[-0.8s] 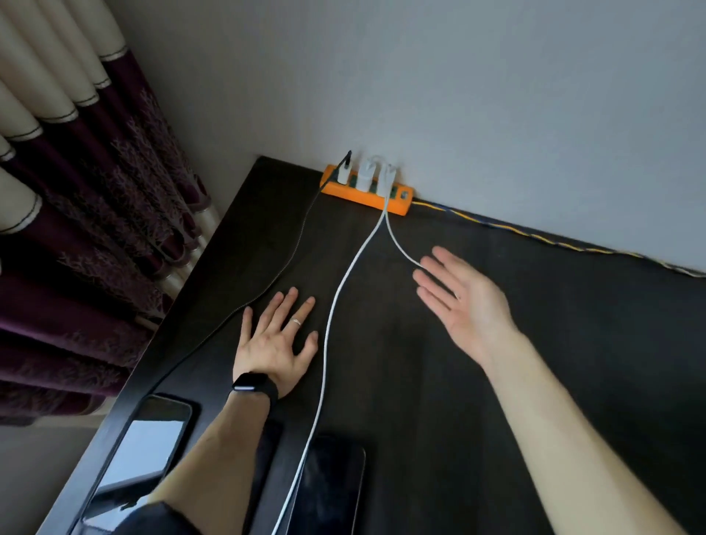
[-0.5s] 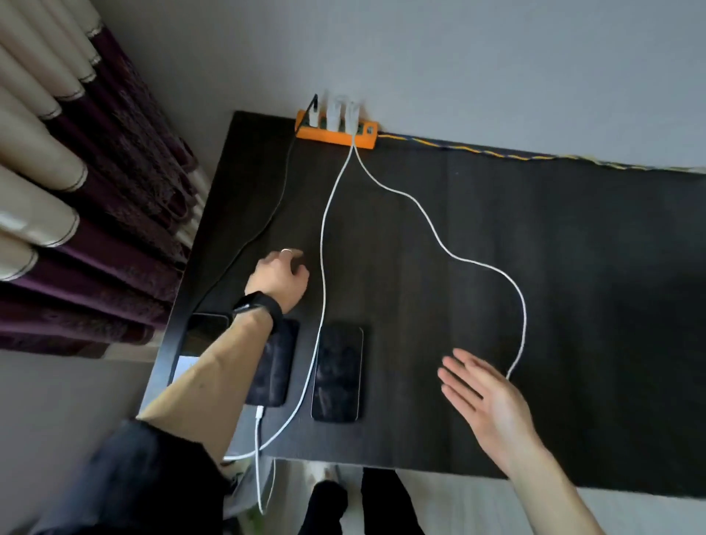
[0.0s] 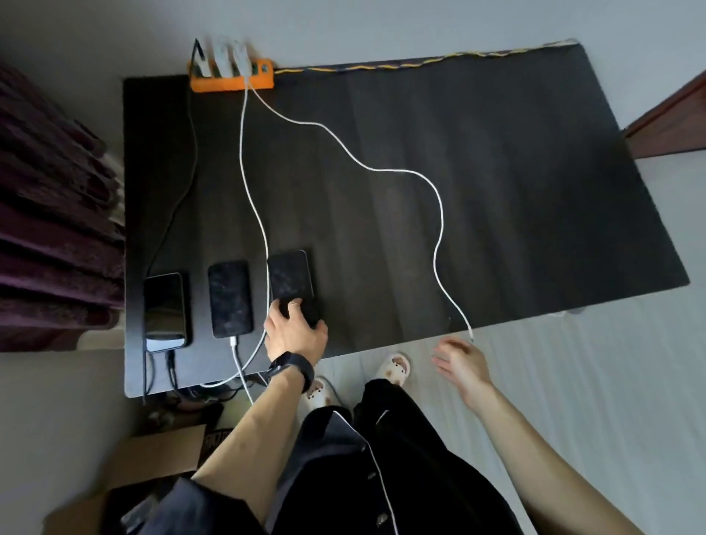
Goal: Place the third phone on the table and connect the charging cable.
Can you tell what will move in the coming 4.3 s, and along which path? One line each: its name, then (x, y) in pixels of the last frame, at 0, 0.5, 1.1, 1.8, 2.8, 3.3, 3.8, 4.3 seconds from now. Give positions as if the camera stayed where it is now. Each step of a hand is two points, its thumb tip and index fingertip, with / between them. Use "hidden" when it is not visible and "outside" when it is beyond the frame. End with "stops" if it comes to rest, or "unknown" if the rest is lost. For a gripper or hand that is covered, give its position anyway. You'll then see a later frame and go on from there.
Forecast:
black smartphone: (291, 287) (282, 287) (325, 291) (352, 342) (287, 292) (317, 288) (325, 286) (315, 282)
white charging cable: (392, 171) (409, 169) (416, 174) (368, 200) (325, 251) (280, 266) (334, 245) (335, 249)
left hand: (322, 323)/(299, 304) (325, 312)/(291, 293) (373, 319)/(325, 295) (368, 398)/(316, 343) (282, 349)/(271, 342) (315, 340)/(315, 340) (327, 334)/(319, 329) (326, 339)/(296, 312)
right hand: (440, 347)/(438, 344) (473, 330)/(471, 341) (464, 311)/(449, 310) (379, 354)/(386, 372) (386, 369)/(377, 367) (382, 372)/(388, 374) (389, 370)/(399, 370) (380, 371)/(391, 376)

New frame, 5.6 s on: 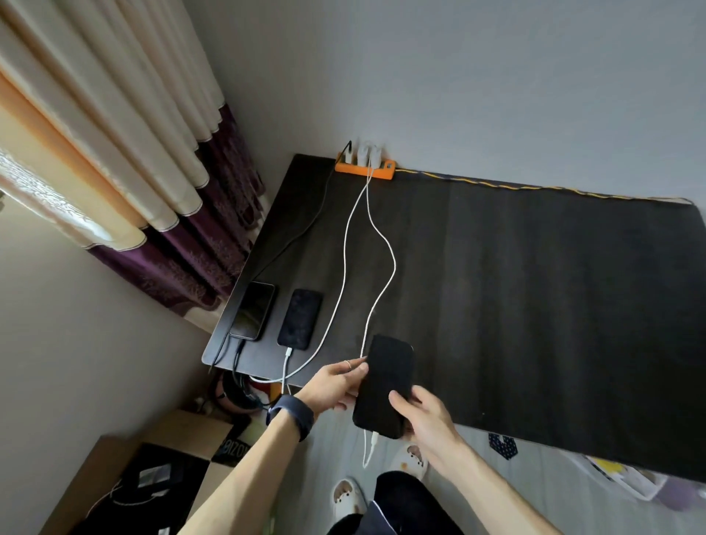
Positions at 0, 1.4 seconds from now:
black smartphone: (384, 386) (356, 334)
white charging cable: (385, 288) (344, 282)
left hand: (372, 366)/(372, 364) (320, 348)/(329, 319)
right hand: (390, 399)/(388, 396) (361, 343)/(373, 346)

